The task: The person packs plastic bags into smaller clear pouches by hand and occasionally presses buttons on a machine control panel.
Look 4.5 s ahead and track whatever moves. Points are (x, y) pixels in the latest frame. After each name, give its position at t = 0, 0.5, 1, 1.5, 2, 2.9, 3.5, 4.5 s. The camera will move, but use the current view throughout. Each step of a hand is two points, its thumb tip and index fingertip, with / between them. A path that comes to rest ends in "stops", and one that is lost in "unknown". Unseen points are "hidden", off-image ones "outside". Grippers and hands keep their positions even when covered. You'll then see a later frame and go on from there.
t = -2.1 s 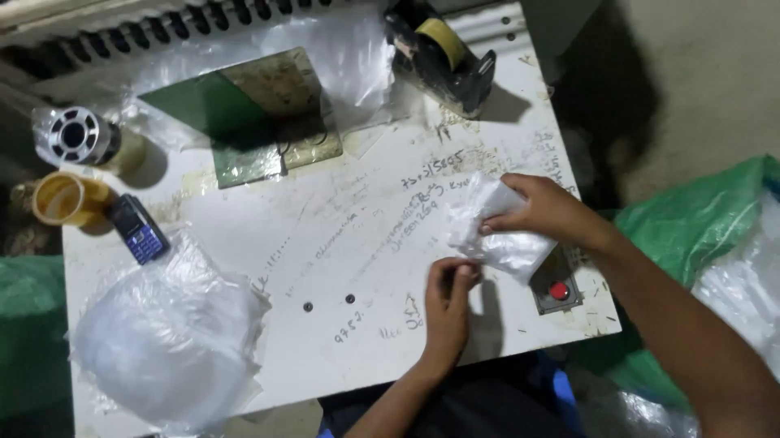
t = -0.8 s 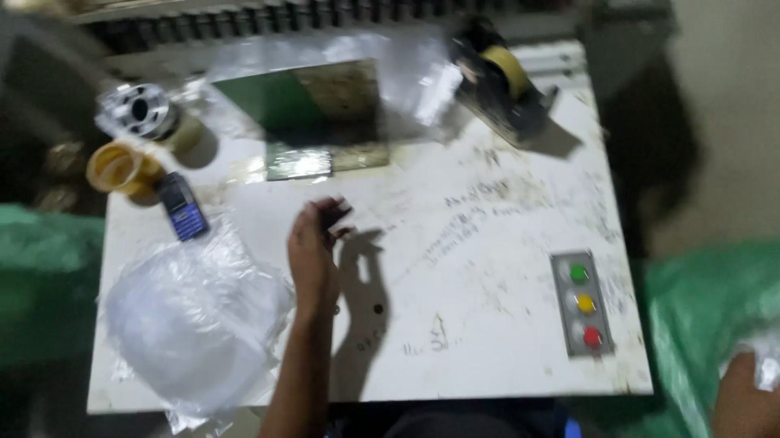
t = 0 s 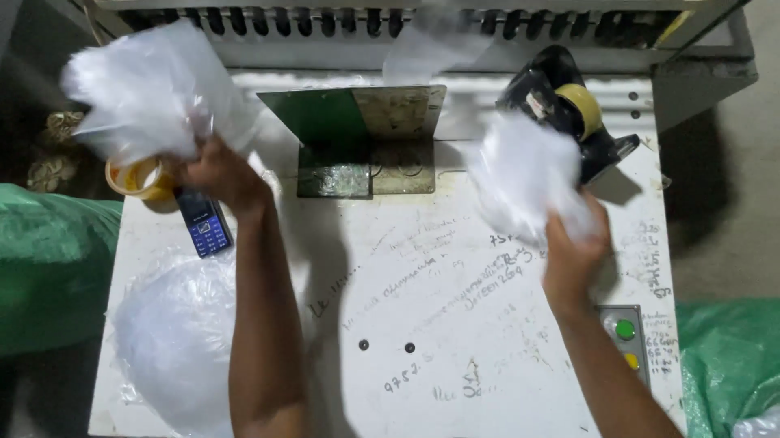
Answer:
stack of translucent plastic bags: (526, 180) (621, 335) outside (511, 425) outside (542, 403) (525, 406) (511, 382)
stack of translucent plastic bags: (152, 95) (445, 338) (431, 315) stops
small clear pouch: hidden hidden hidden hidden hidden hidden (312, 361) (325, 424)
left hand: (212, 110)/(164, 118) (424, 312)/(416, 287) outside outside/(464, 399) outside/(459, 431) (254, 403)/(238, 410) (305, 381)/(302, 376) (360, 436)/outside
right hand: (544, 216)/(580, 195) (627, 326)/(644, 307) outside/(519, 426) (519, 435)/(514, 397) outside/(489, 394) (534, 397)/(544, 355) (523, 396)/(532, 356) (518, 395)/(518, 345)

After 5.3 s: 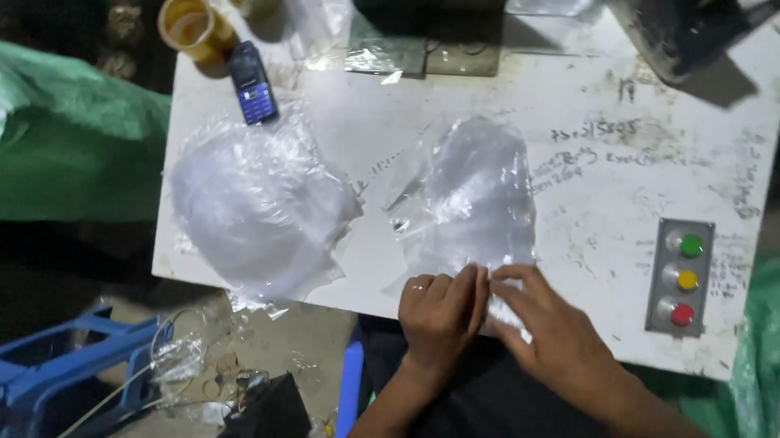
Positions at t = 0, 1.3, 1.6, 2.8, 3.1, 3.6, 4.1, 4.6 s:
stack of translucent plastic bags: (506, 310) (613, 247) (605, 248) (625, 264) (598, 273) (578, 314) (568, 303) (567, 304)
small clear pouch: (487, 298) (627, 244) (617, 246) (630, 253) (599, 265) (578, 312) (568, 301) (567, 304)
left hand: (486, 276)/(479, 275) (574, 287)/(576, 270) (582, 287)/(620, 260) (611, 263)/(597, 254) (588, 258)/(583, 221) (582, 296)/(589, 275) (560, 281)/(563, 280) (548, 272)/(547, 266)
right hand: (500, 319)/(484, 282) (712, 265)/(718, 257) (669, 248)/(693, 231) (624, 288)/(642, 259) (572, 336)/(613, 307) (577, 323)/(605, 258) (567, 321)/(592, 276) (572, 292)/(579, 270)

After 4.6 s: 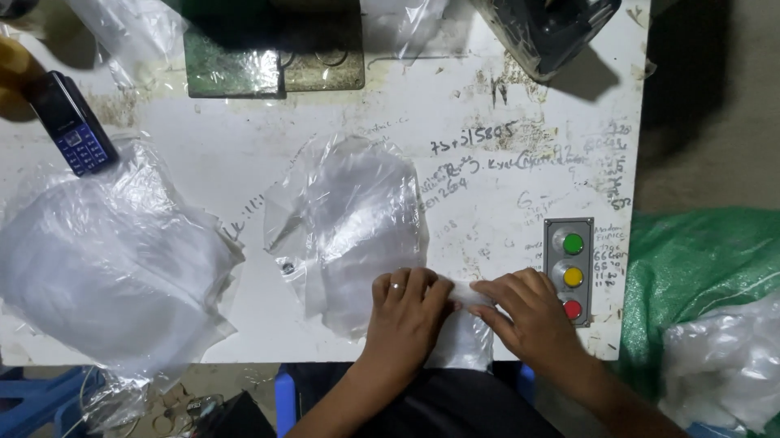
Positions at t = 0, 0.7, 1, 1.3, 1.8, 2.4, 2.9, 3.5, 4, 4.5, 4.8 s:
stack of translucent plastic bags: (466, 328) (470, 343) (463, 277) (472, 266) (484, 260) (477, 314) hidden hidden hidden hidden hidden
stack of translucent plastic bags: (353, 231) (353, 231) (353, 231) (353, 231) (353, 231) (353, 231) (353, 231) (374, 220) (431, 383) (443, 326) (382, 327)
small clear pouch: (466, 328) (470, 341) (470, 277) (478, 266) (484, 260) (477, 314) hidden hidden hidden hidden hidden
strip of clear tape: hidden hidden outside outside (526, 290) hidden hidden hidden hidden hidden hidden
left hand: (444, 298)/(443, 292) (462, 334)/(449, 334) (480, 316)/(467, 325) (491, 305)/(474, 318) (512, 302)/(512, 306) (462, 302)/(456, 269) (366, 309)/(369, 307) (352, 230)/(312, 230) (383, 426)/(386, 424) (365, 360)/(330, 327) (365, 350)/(369, 332)
right hand: (471, 313)/(476, 289) (516, 270)/(513, 248) outside (607, 24)/(626, 52) (533, 294)/(533, 315) (471, 293)/(498, 267) (538, 299)/(544, 281) (366, 341)/(362, 290) (464, 380)/(449, 360) (443, 351)/(449, 329) (391, 385)/(400, 301)

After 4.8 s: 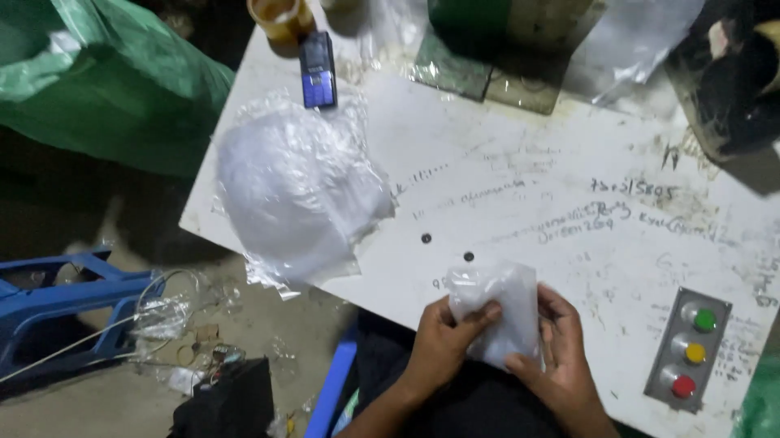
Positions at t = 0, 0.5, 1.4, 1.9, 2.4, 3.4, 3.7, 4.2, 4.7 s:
stack of translucent plastic bags: (497, 311) (557, 310) (502, 323) (491, 328) (501, 336) (492, 284) (512, 295) (518, 267) (519, 263)
small clear pouch: hidden hidden (446, 299) (429, 307) (466, 302) (483, 271) (515, 294) (526, 265) (532, 256)
left hand: (500, 314)/(498, 305) (313, 246)/(304, 250) (423, 279)/(436, 289) (388, 292)/(387, 289) (471, 313)/(474, 301) (542, 308)/(539, 291) (564, 325)/(560, 308) (513, 299)/(517, 261) (514, 306)/(507, 262)
right hand: (510, 355)/(528, 293) (540, 306)/(546, 285) (504, 329)/(503, 308) (490, 333)/(488, 302) (506, 338)/(511, 316) (531, 341)/(519, 324) (566, 295)/(545, 287) (556, 280)/(575, 261) (542, 274)/(553, 237)

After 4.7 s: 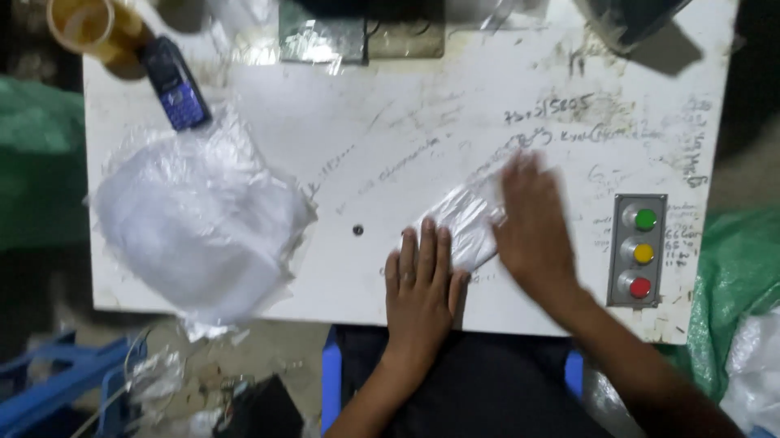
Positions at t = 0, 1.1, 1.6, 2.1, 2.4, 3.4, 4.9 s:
stack of translucent plastic bags: (461, 229) (466, 283) (474, 312) (475, 314) (466, 311) (477, 221) (587, 212)
small clear pouch: (469, 219) (466, 280) (474, 312) (475, 314) (466, 311) (477, 221) (587, 212)
stack of translucent plastic bags: hidden hidden hidden hidden outside outside (640, 100)
stack of translucent plastic bags: hidden hidden hidden hidden outside outside (352, 133)
left hand: (465, 276)/(444, 235) (448, 264)/(446, 258) (460, 278)/(456, 265) (446, 271)/(443, 272) (451, 281)/(443, 279) (509, 246)/(506, 248) (316, 111)/(295, 76)
right hand: (486, 233)/(486, 192) (470, 307)/(481, 263) (482, 289)/(477, 258) (473, 279)/(475, 262) (529, 229)/(525, 209) (536, 223)/(528, 241) (646, 128)/(684, 98)

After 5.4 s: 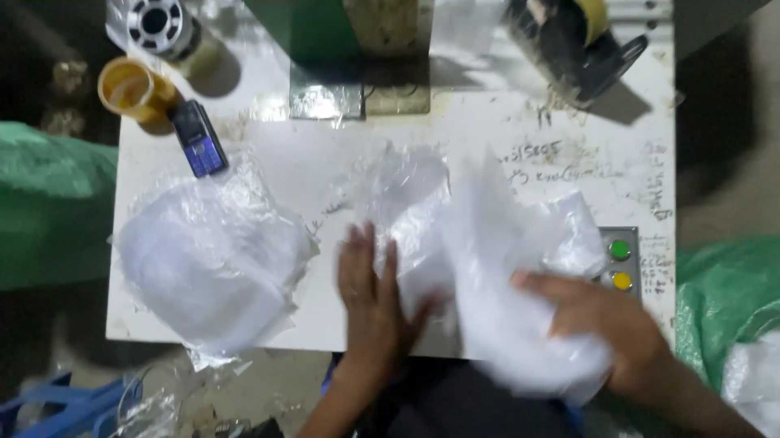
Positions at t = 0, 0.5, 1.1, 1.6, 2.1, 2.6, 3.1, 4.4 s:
stack of translucent plastic bags: (518, 298) (466, 376) (456, 338) (418, 361) (463, 312) (472, 313) (432, 328) (537, 291)
small clear pouch: hidden hidden hidden hidden hidden (263, 284) (408, 290) (522, 286)
left hand: (429, 293)/(384, 249) (448, 364)/(430, 396) (442, 330)/(451, 344) (410, 347)/(422, 295) (207, 318)/(224, 318) (248, 311)/(250, 299) (387, 313)/(398, 314) (516, 314)/(516, 301)
right hand: (562, 348)/(555, 339) (484, 416)/(475, 362) (476, 349)/(481, 312) (456, 351)/(457, 325) (476, 302)/(483, 282) (482, 313)/(491, 294) (441, 337)/(440, 312) (541, 305)/(542, 281)

